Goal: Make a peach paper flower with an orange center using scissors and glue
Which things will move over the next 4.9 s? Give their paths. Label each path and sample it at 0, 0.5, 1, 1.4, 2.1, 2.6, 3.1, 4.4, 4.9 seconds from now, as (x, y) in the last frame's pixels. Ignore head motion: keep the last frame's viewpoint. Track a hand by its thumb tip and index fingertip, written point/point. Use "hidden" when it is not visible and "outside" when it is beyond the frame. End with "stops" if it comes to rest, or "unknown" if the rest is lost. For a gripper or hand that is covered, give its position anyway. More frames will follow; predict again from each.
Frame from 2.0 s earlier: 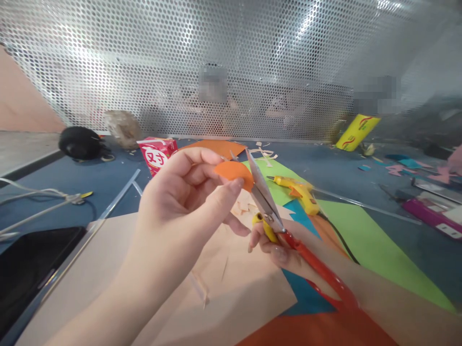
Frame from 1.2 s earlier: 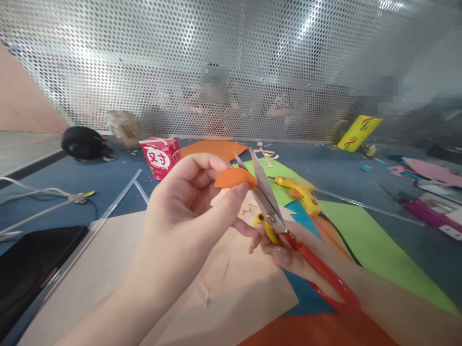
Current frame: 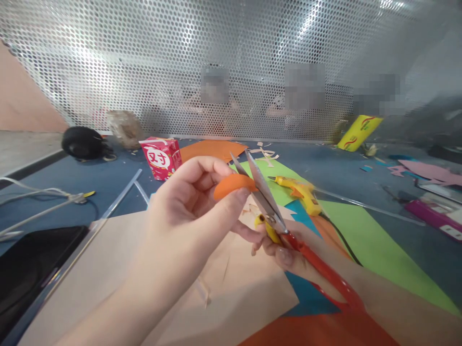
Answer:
small orange paper piece: (234, 184) (233, 176) (233, 174) (235, 179) (243, 184) (237, 184) (230, 177) (230, 172) (229, 174)
left hand: (252, 187)/(239, 183) (249, 180)/(238, 180) (250, 179)/(237, 181) (249, 182)/(236, 182) (247, 190)/(234, 195) (245, 183)/(235, 187) (239, 180)/(231, 181) (241, 177)/(227, 172) (240, 178)/(231, 171)
right hand: (256, 243)/(265, 256) (256, 256)/(268, 258) (253, 257)/(266, 259) (253, 257)/(269, 259) (253, 255)/(269, 258) (259, 255)/(276, 260) (256, 236)/(277, 255) (276, 261)/(271, 264) (268, 261)/(271, 263)

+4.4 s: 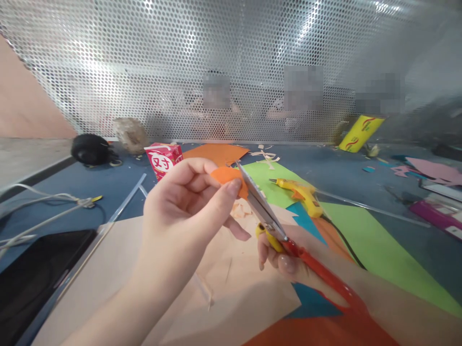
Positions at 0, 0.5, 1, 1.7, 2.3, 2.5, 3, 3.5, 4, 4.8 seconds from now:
small orange paper piece: (229, 177) (229, 178) (232, 185) (231, 185) (235, 184) (237, 184) (230, 179) stops
left hand: (240, 182)/(227, 177) (239, 182)/(230, 176) (243, 186)/(232, 189) (245, 186)/(235, 189) (245, 185)/(239, 194) (247, 187)/(239, 199) (243, 180)/(237, 184) (236, 176)/(235, 190) (237, 175)/(235, 188) (238, 177)/(232, 184)
right hand: (274, 261)/(271, 265) (267, 262)/(272, 265) (277, 254)/(263, 260) (277, 254)/(267, 263) (276, 251)/(268, 261) (276, 253)/(270, 262) (269, 252)/(282, 263) (253, 264)/(276, 262) (258, 259)/(279, 261) (253, 263)/(274, 260)

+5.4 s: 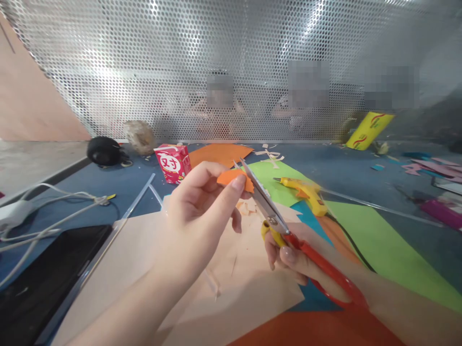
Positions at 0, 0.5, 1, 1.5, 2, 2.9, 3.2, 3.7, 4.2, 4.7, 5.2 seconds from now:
small orange paper piece: (235, 177) (237, 180) (233, 168) (235, 167) (239, 170) (238, 169) (240, 174) (241, 172) (240, 171) (240, 172) (241, 178)
left hand: (244, 177)/(239, 184) (246, 180)/(243, 186) (233, 165)/(235, 182) (234, 169)/(234, 183) (242, 173)/(237, 186) (241, 174)/(238, 185) (244, 178)/(243, 189) (245, 173)/(244, 187) (244, 174)/(243, 187) (241, 175)/(239, 188) (244, 176)/(245, 189)
right hand: (266, 250)/(283, 260) (269, 250)/(279, 260) (257, 258)/(277, 259) (259, 255)/(279, 264) (265, 252)/(278, 267) (276, 250)/(273, 264) (278, 249)/(276, 264) (279, 253)/(276, 265) (278, 253)/(277, 270) (276, 252)/(280, 269) (277, 249)/(276, 268)

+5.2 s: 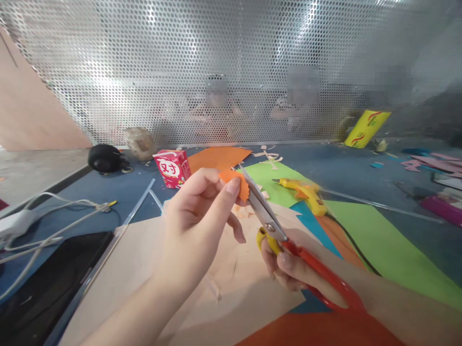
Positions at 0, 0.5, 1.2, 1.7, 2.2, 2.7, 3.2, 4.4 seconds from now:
left hand: (239, 181)/(241, 193) (237, 182)/(239, 190) (242, 186)/(246, 191) (243, 189)/(247, 195) (225, 173)/(233, 188) (227, 174)/(231, 192) (232, 176)/(234, 194) (234, 179)/(242, 196)
right hand: (274, 252)/(275, 270) (273, 251)/(280, 275) (272, 253)/(281, 269) (267, 248)/(278, 268) (267, 265)/(281, 273) (267, 266)/(281, 275) (269, 259)/(281, 273) (269, 255)/(282, 274)

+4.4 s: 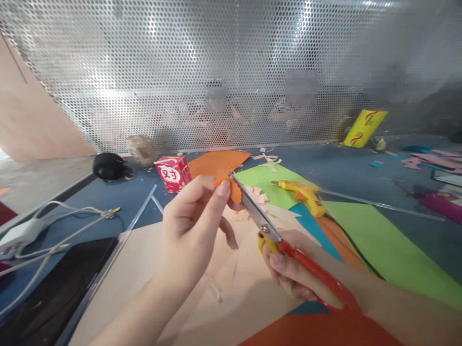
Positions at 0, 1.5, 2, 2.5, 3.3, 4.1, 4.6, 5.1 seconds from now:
left hand: (230, 185)/(237, 201) (220, 175)/(224, 196) (220, 176)/(225, 195) (221, 180)/(228, 196) (225, 182)/(231, 203) (231, 190)/(240, 205) (218, 182)/(228, 204) (223, 185)/(226, 211)
right hand: (265, 257)/(280, 275) (264, 265)/(281, 278) (265, 268)/(281, 275) (265, 265)/(282, 276) (267, 257)/(281, 275) (263, 254)/(279, 275) (267, 267)/(284, 271) (273, 269)/(278, 281)

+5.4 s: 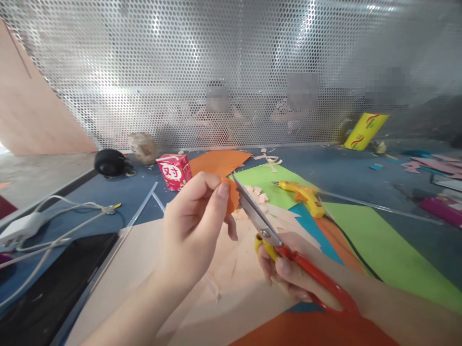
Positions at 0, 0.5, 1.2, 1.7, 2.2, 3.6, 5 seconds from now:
small orange paper piece: (232, 194) (241, 197) (239, 197) (231, 190) (231, 190) (233, 193) (233, 196)
left hand: (227, 184)/(231, 211) (237, 189)/(236, 211) (231, 189)/(235, 213) (224, 179)/(228, 200) (226, 179)/(226, 197) (227, 183)/(232, 206) (223, 185)/(230, 203)

